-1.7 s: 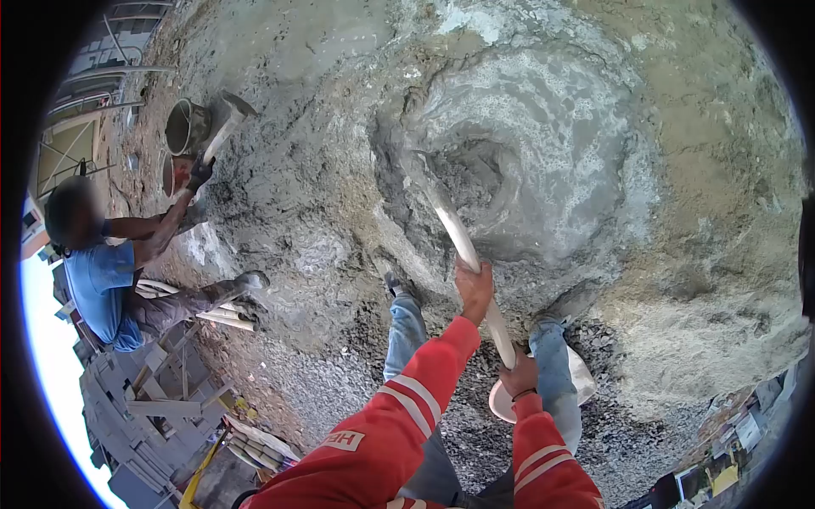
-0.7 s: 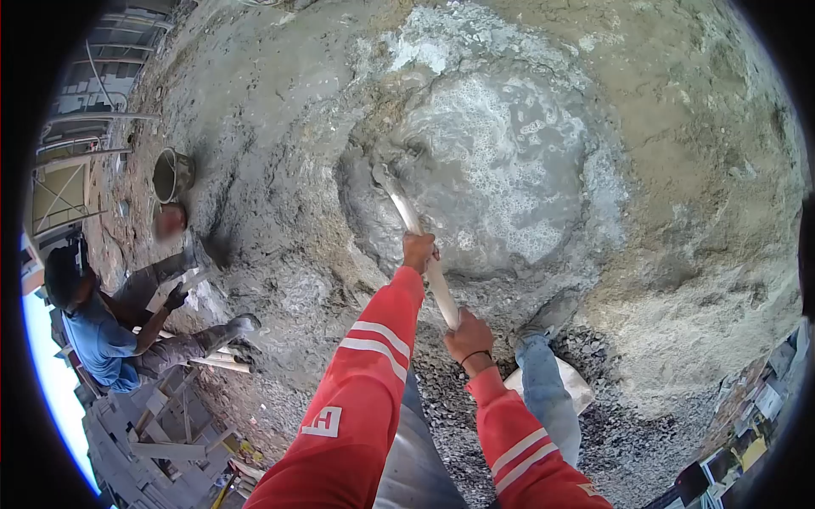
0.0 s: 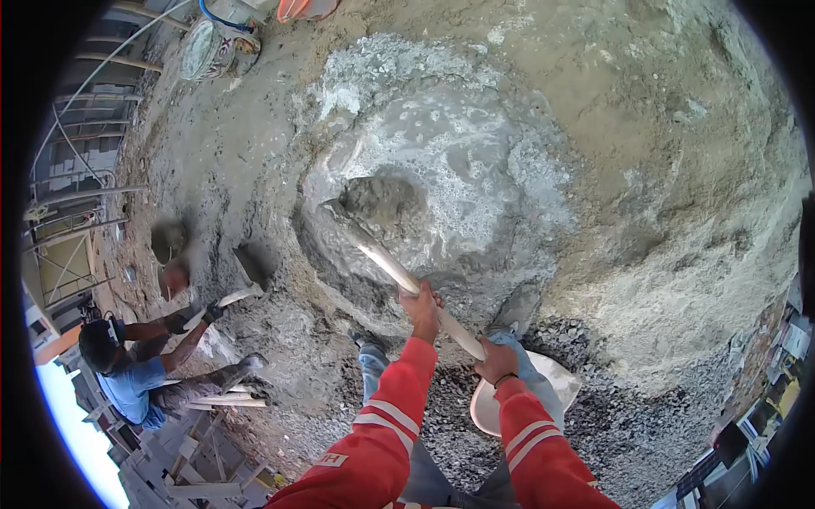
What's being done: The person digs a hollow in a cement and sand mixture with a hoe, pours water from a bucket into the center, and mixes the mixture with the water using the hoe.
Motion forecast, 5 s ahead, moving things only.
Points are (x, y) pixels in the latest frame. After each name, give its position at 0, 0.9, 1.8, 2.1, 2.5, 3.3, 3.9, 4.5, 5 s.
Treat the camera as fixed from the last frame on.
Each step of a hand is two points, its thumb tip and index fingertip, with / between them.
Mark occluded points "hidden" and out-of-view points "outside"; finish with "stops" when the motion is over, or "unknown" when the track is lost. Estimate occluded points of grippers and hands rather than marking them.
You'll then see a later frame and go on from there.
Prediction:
hoe with pale wooden handle: (390, 265) (489, 105) (529, 145) (539, 172) (549, 195) (560, 247) (546, 282) (520, 308) (538, 269)
left hand: (429, 277)/(423, 282) (454, 301)/(448, 294) (543, 162)/(539, 167) (545, 227)/(540, 223) (544, 225)/(533, 219) (552, 275)/(541, 267) (522, 343)/(516, 321) (511, 334)/(504, 330) (547, 264)/(545, 268)
right hand: (478, 358)/(480, 339) (509, 145)/(515, 136) (529, 215)/(540, 206) (524, 288)/(538, 277) (509, 260)/(523, 261) (513, 310)/(512, 308) (439, 384)/(439, 383) (467, 375)/(467, 375) (579, 399)/(578, 380)

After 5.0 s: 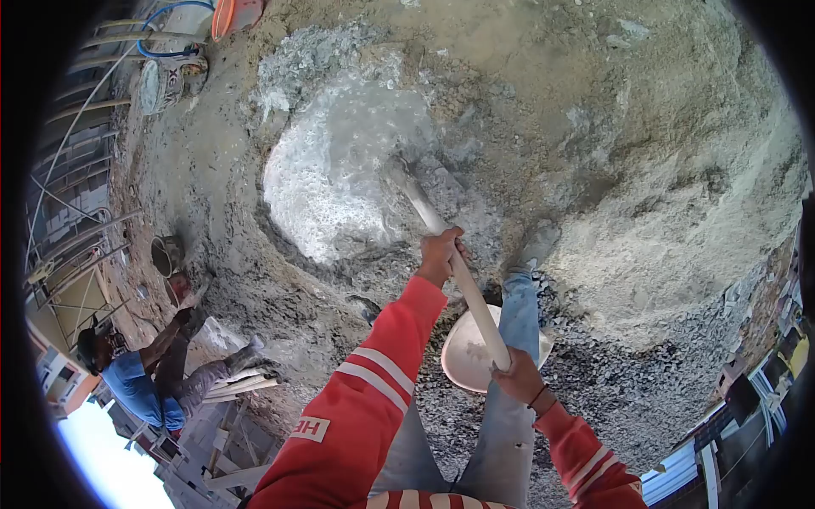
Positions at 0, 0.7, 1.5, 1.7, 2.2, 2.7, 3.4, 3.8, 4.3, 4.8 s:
hoe with pale wooden handle: (439, 232) (480, 97) (477, 194) (447, 170) (399, 79) (447, 67) (467, 215) (431, 255) (418, 251) (460, 183)
left hand: (459, 224)/(457, 229) (489, 101)/(482, 104) (493, 175)/(495, 177) (452, 140)/(452, 142) (410, 64)/(407, 70) (460, 85)/(455, 90) (468, 238)/(458, 231) (450, 240)/(449, 245) (424, 226)/(423, 232) (471, 194)/(463, 194)
right hand: (493, 364)/(492, 344) (490, 203)/(495, 192) (454, 242)/(459, 248) (455, 272)/(458, 263) (467, 191)/(475, 170) (476, 148)/(487, 137) (430, 310)/(457, 306) (421, 336)/(425, 334) (535, 299)/(535, 282) (446, 315)/(457, 298)

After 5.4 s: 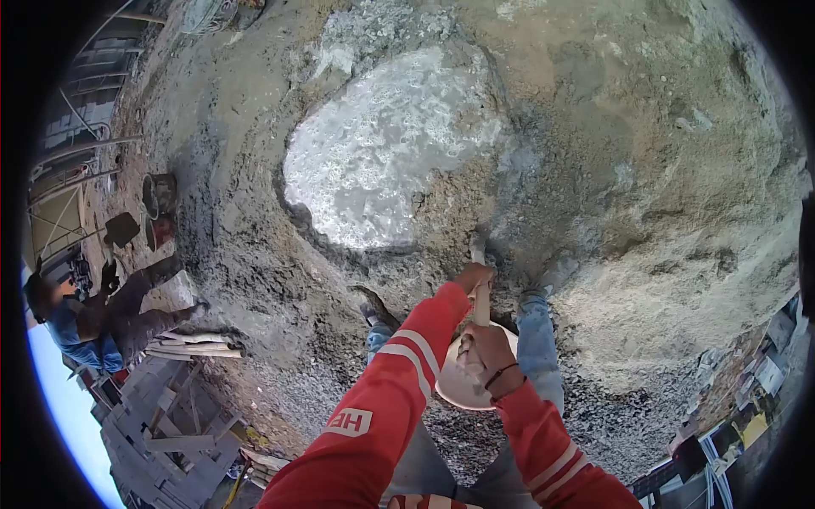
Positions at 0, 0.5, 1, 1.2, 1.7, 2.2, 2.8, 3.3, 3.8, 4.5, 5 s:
hoe with pale wooden handle: (481, 286) (475, 178) (507, 83) (544, 92) (549, 205) (494, 187) (529, 267) (503, 254) (458, 260) (280, 383) (398, 335)
left hand: (494, 272)/(492, 276) (490, 176)/(489, 183) (524, 77)/(525, 84) (557, 105)/(555, 110) (543, 221)/(531, 215) (499, 231)/(490, 215) (527, 286)/(515, 285) (510, 235)/(509, 242) (487, 248)/(490, 251) (283, 369)/(286, 372) (411, 314)/(416, 316)
right hand: (466, 323)/(461, 331) (506, 327)/(515, 306) (534, 216)/(548, 198) (546, 180)/(557, 171) (509, 269)/(519, 266) (446, 300)/(466, 289) (494, 337)/(505, 340) (552, 395)/(554, 381) (605, 321)/(607, 307) (356, 416)/(347, 402) (449, 369)/(445, 346)

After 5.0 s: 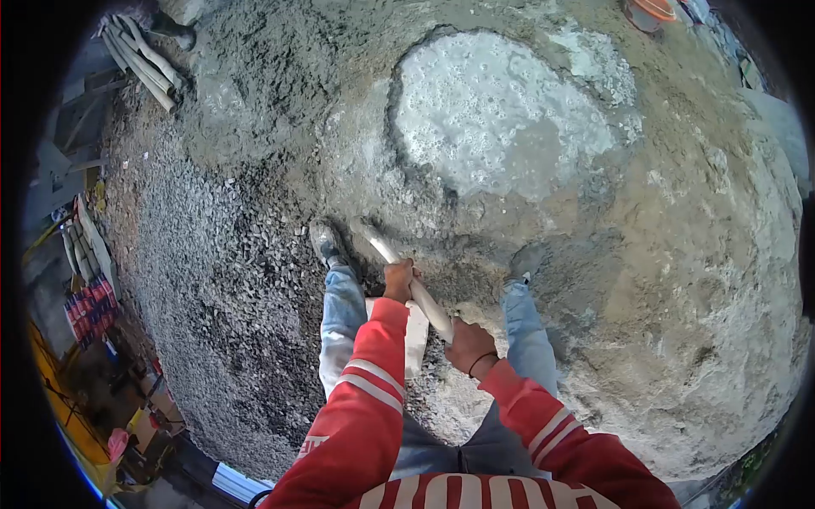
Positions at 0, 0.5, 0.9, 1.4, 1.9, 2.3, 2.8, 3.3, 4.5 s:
hoe with pale wooden handle: (400, 267) (541, 259) (473, 265) (287, 168) (370, 226) (357, 174) (332, 138) (346, 185) (412, 179)
left hand: (410, 256)/(411, 261) (522, 233)/(524, 237) (473, 239)/(474, 245) (303, 163)/(303, 168) (395, 229)/(392, 231) (360, 153)/(361, 155) (323, 110)/(326, 113) (365, 189)/(361, 194) (413, 160)/(417, 164)
right hand: (453, 345)/(462, 324) (635, 317)/(631, 300) (565, 347)/(566, 326) (336, 248)/(342, 228) (402, 306)/(413, 286) (452, 225)/(452, 201) (442, 200)/(440, 179) (381, 261)/(391, 243) (530, 214)/(521, 193)

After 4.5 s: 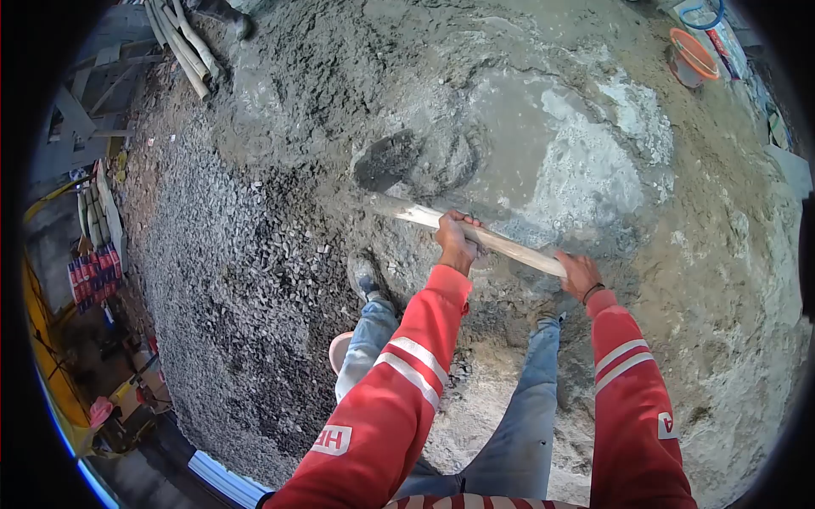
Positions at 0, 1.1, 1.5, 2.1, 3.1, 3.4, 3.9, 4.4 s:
hoe with pale wooden handle: (452, 225) (491, 336) (460, 240) (455, 184) (377, 196) (452, 233) (409, 145) (373, 169)
left hand: (456, 206)/(460, 211) (454, 327)/(459, 329) (436, 255)/(440, 250) (422, 190)/(431, 186) (370, 174)/(365, 181) (454, 218)/(442, 220) (415, 128)/(413, 135) (373, 147)/(361, 153)
right hand: (562, 275)/(557, 253) (613, 283)/(614, 277) (505, 149)/(511, 158) (523, 109)/(524, 116) (463, 255)/(467, 246) (527, 308)/(530, 301) (479, 208)/(482, 195) (456, 220)/(456, 207)

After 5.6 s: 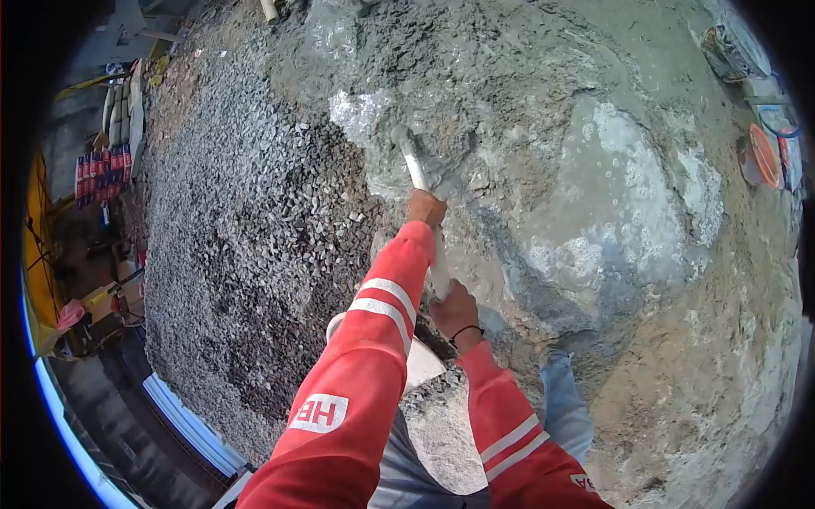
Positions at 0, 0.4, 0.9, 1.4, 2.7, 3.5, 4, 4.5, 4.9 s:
hoe with pale wooden handle: (423, 197) (491, 261) (421, 265) (545, 343) (568, 356) (641, 414) (676, 410) (698, 268) (674, 163)
left hand: (438, 198)/(419, 194) (500, 233)/(498, 240) (423, 241)/(417, 245) (533, 315)/(535, 323) (542, 332)/(543, 339) (637, 395)/(632, 383) (640, 411)/(634, 403) (692, 233)/(683, 232) (688, 145)/(684, 140)
right hand: (431, 299)/(447, 283) (544, 389)/(552, 375) (470, 369)/(477, 348) (638, 381)/(640, 367) (674, 349)/(684, 355) (611, 455)/(611, 459) (663, 440)/(662, 444) (693, 383)/(702, 370) (636, 258)/(651, 250)

